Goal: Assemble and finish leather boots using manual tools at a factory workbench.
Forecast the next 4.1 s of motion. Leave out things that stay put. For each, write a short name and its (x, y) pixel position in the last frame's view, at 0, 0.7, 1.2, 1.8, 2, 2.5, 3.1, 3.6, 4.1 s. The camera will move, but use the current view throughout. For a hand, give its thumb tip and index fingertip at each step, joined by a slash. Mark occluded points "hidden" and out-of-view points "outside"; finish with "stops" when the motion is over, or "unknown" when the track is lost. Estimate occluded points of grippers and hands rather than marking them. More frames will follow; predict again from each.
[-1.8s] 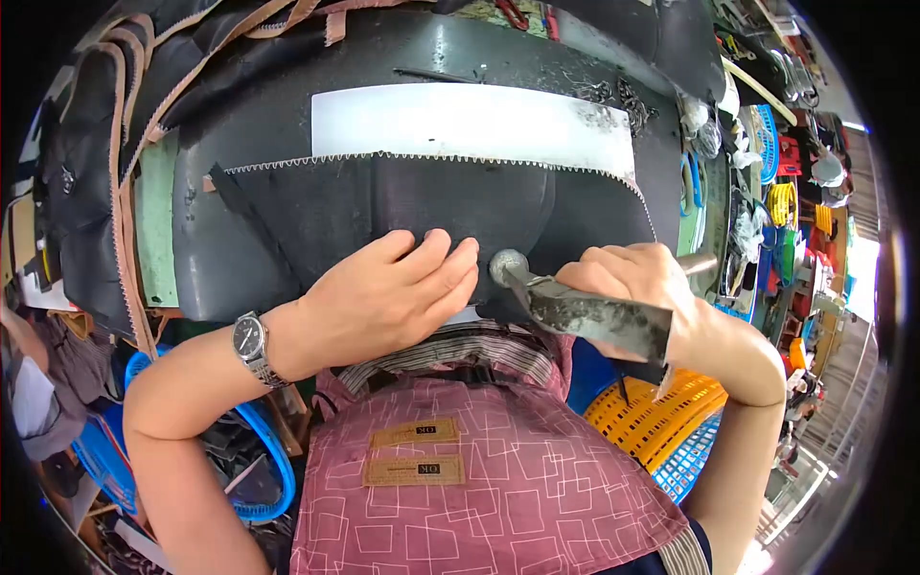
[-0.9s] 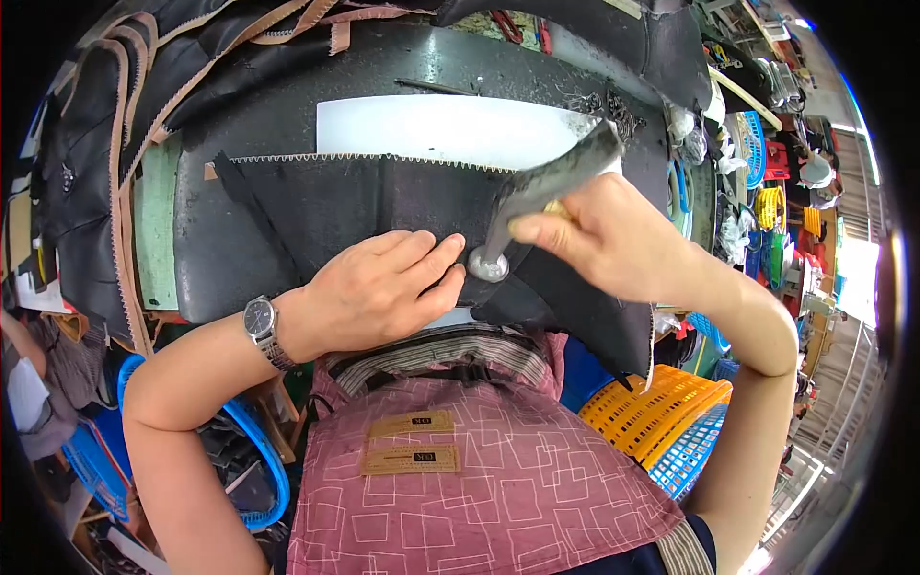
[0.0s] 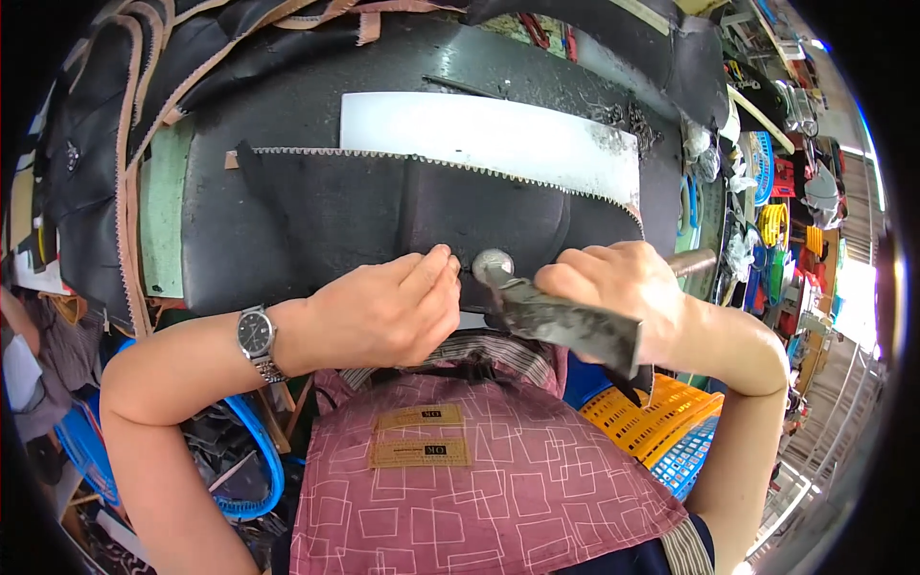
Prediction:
metal cobbler's hammer with wooden handle: (568, 309) (509, 222) (608, 252) (703, 242) (708, 234) (734, 260) (721, 289) (607, 326) (603, 299)
black leather boot upper with tan trim: (453, 223) (434, 211) (451, 217) (80, 132) (86, 142) stops
black leather boot upper with tan trim: hidden hidden hidden outside outside outside outside (486, 238) (475, 250)
right hand: (560, 321)/(554, 290) (494, 267)/(516, 249) (570, 271)/(578, 250) (694, 254)/(701, 249) (701, 244)/(710, 235) (725, 254)/(739, 242) (698, 278)/(710, 270) (605, 322)/(611, 285) (595, 289)/(605, 270)

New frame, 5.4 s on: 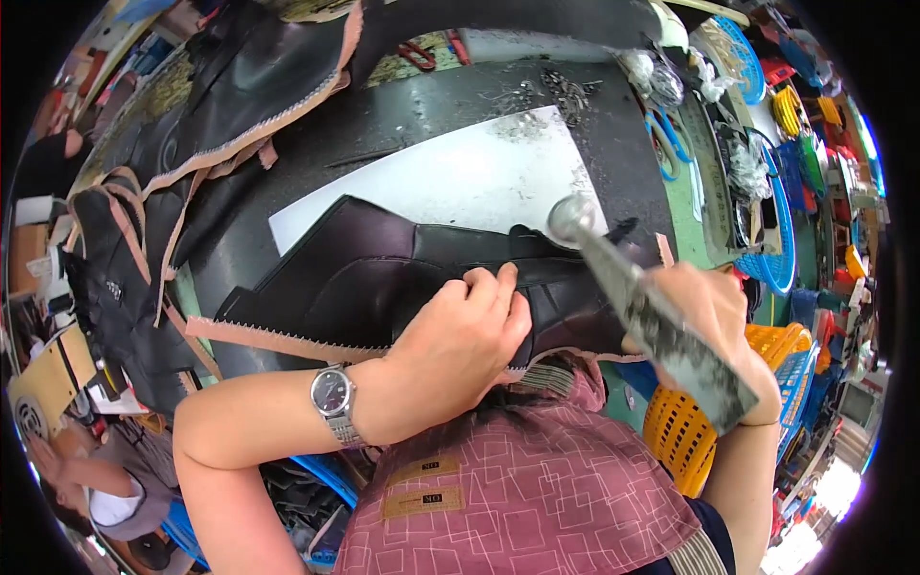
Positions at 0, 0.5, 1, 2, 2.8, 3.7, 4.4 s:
metal cobbler's hammer with wooden handle: (654, 316) (619, 292) (627, 296) (626, 294) (622, 312) (680, 342) (598, 317)
black leather boot upper with tan trim: (431, 287) (442, 299) (474, 296) (467, 298) (481, 299) (455, 298) (467, 294)
slim metal hole punch: (365, 157) (375, 147) (483, 190) (478, 246) (465, 248) (485, 266) (434, 251)
left hand: (500, 368)/(507, 294) (369, 135)/(378, 121) (476, 182)/(472, 136) (495, 254)/(484, 252) (482, 247)/(476, 251) (503, 274)/(493, 267) (450, 246)/(449, 249)
right hand: (635, 339)/(641, 272) (584, 310)/(575, 289) (586, 319)/(586, 300) (599, 319)/(595, 298) (588, 326)/(595, 308) (636, 332)/(635, 312) (588, 330)/(576, 309)

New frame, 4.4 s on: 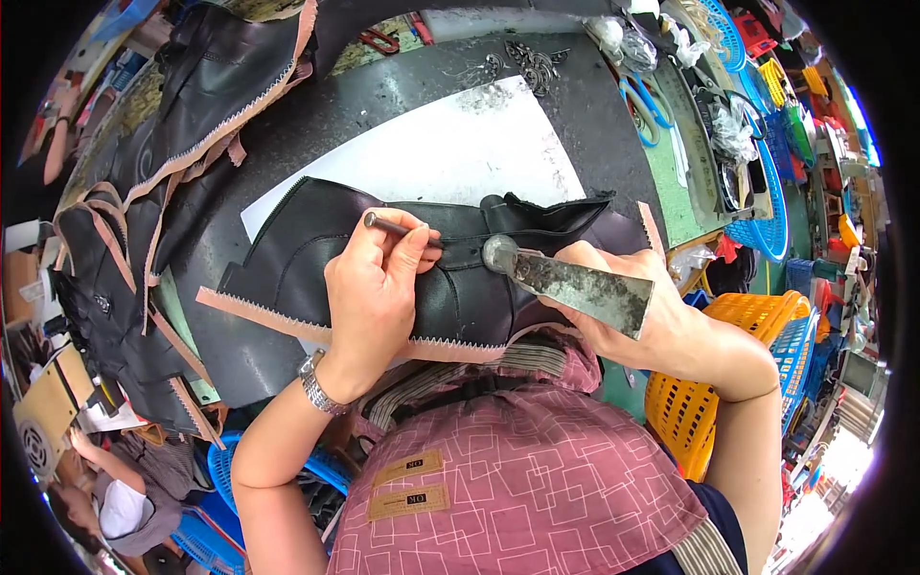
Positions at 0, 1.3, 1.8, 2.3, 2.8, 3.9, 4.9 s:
metal cobbler's hammer with wooden handle: (575, 285) (603, 279) (689, 146) (672, 180) stops
black leather boot upper with tan trim: (438, 273) (424, 283) (455, 294) stops
slim metal hole punch: (400, 230) (418, 237) (349, 148) (332, 128) hidden (339, 141) (339, 141)
small metal buckle ornament: hidden hidden hidden hidden (550, 77) (570, 154) (576, 243)
left hand: (420, 226)/(420, 229) (429, 236)/(423, 235) (372, 153)/(368, 156) (338, 129)/(334, 122) (437, 151)/(433, 137) (556, 159)/(579, 133) (524, 287)/(531, 248)
right hand: (572, 303)/(556, 282) (581, 313)/(573, 305) (683, 149)/(692, 124) (557, 62)/(558, 56) (552, 85)/(556, 74) (570, 168)/(579, 148) (574, 257)/(584, 246)

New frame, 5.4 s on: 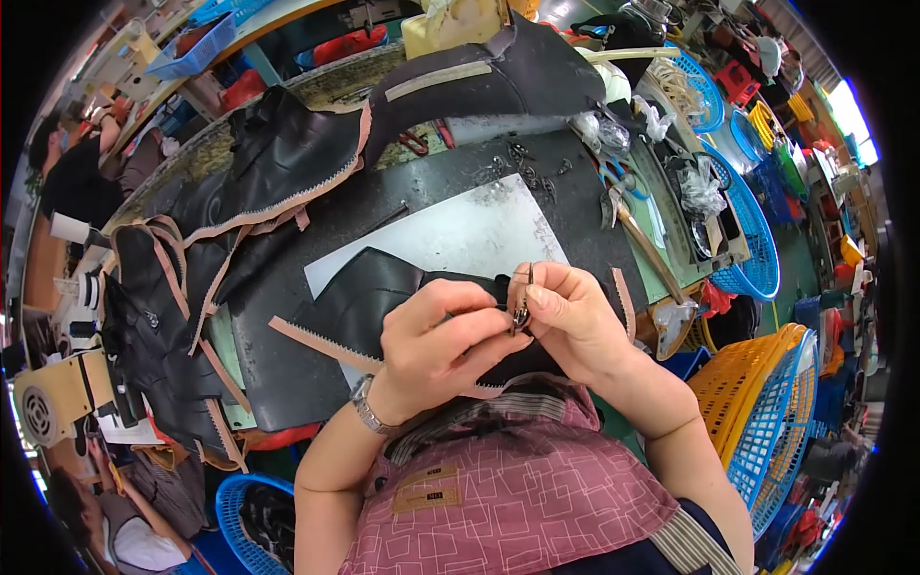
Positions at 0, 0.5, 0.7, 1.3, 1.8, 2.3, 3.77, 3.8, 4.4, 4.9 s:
black leather boot upper with tan trim: (446, 323) (446, 323) (446, 323) (466, 330) (458, 353) (462, 369) (498, 381) stops
small metal buckle ornament: (522, 310) (532, 337) (528, 338) (504, 353) (492, 354) (505, 369) (511, 375) stops
left hand: (518, 336)/(514, 307) (515, 367)/(519, 347) (510, 362)/(511, 351) (452, 313)/(473, 250) (466, 342)/(466, 331) (478, 362)/(478, 352) (495, 382)/(490, 367) (495, 382)/(489, 366) (498, 389)/(492, 371) (506, 377)/(493, 370)
right hand: (529, 291)/(526, 303) (549, 328)/(520, 339) (544, 335)/(509, 331) (513, 358)/(511, 345) (501, 361)/(500, 350) (516, 364)/(514, 359) (520, 374)/(524, 374) (521, 375)/(524, 379) (526, 372)/(520, 372) (523, 365)/(523, 364)

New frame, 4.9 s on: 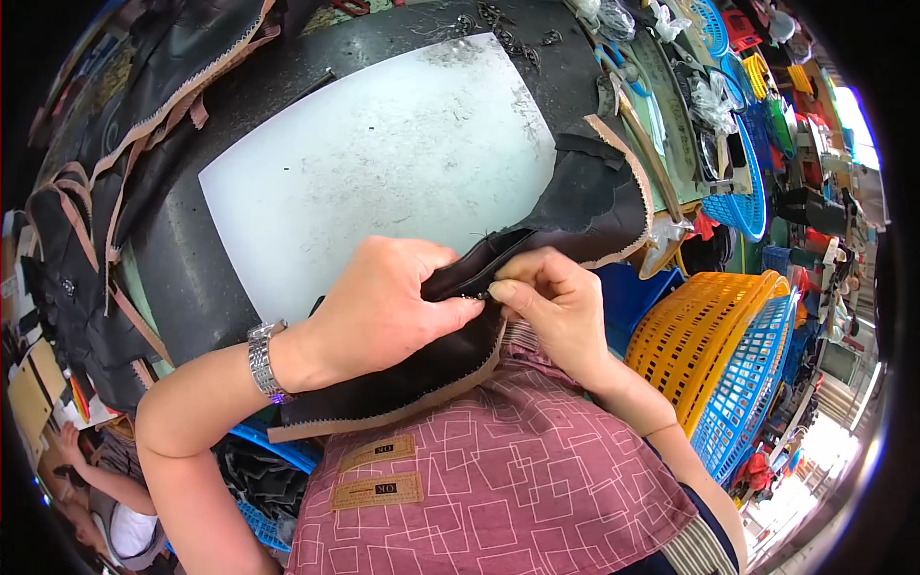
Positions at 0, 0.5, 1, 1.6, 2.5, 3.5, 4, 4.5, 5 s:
metal cobbler's hammer with wooden handle: (643, 141) (643, 141) (643, 141) (627, 122) (542, 273) (522, 223) (526, 247) (378, 129) (471, 208)
black leather boot upper with tan trim: (460, 309) (467, 295) (445, 285) (436, 168) (371, 190) (348, 198) (349, 204) (354, 202) (343, 208)
small metal buckle ornament: (479, 295) (475, 285) (463, 261) hidden hidden hidden hidden hidden hidden
left hand: (473, 303)/(453, 291) (461, 301)/(450, 284) (436, 271)/(436, 253) (382, 200)/(407, 172) (380, 264)/(399, 222) (364, 273)/(373, 249) (374, 286)/(375, 250) (368, 280)/(382, 248) (369, 273)/(368, 266)
right hand: (494, 284)/(494, 281) (490, 280)/(494, 242) (482, 261)/(489, 224) (640, 140)/(631, 108) (542, 248)/(548, 222) (515, 229)/(509, 202) (511, 237)/(511, 200) (368, 167)/(404, 140) (447, 261)/(459, 197)

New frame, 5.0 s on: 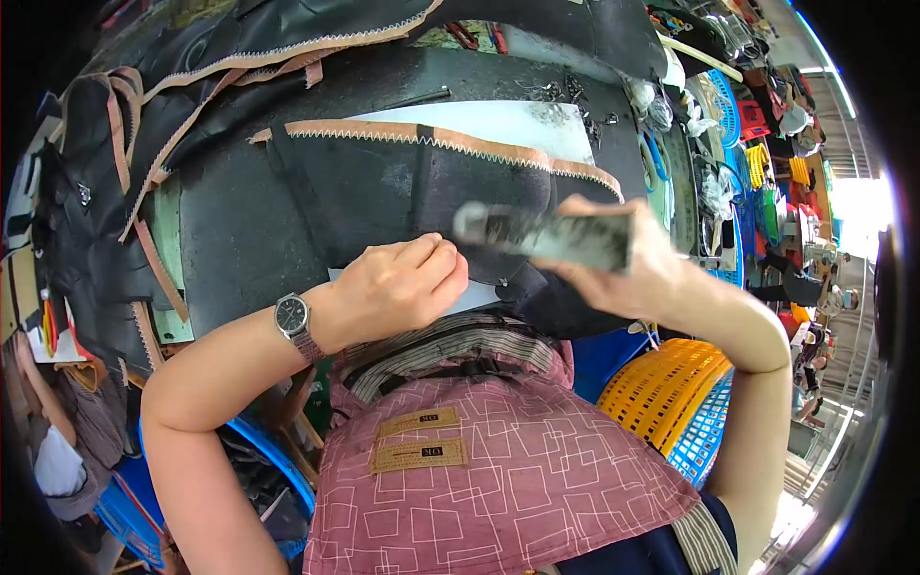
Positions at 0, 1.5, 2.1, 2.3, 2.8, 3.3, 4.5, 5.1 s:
metal cobbler's hammer with wooden handle: (553, 237) (667, 213) (660, 197) (678, 196) (548, 217) (530, 243) (693, 165) (659, 206)
black leather boot upper with tan trim: (438, 208) (432, 178) (418, 123) (501, 172) (415, 230) (406, 221) (424, 227) (455, 221)
small metal buckle ornament: hidden (433, 150) hidden hidden hidden hidden hidden (474, 195)
left hand: (444, 271)/(449, 265) (417, 136)/(415, 148) (460, 182)/(443, 164) (483, 245)/(468, 237) (407, 293)/(435, 263) (417, 299)/(423, 281) (437, 260)/(458, 242) (464, 171)/(464, 173)
right hand: (544, 270)/(563, 226) (664, 220)/(672, 222) (653, 220)/(660, 203) (675, 204)/(683, 199) (525, 253)/(520, 226) (488, 267)/(489, 234) (677, 160)/(677, 159) (658, 211)/(670, 198)

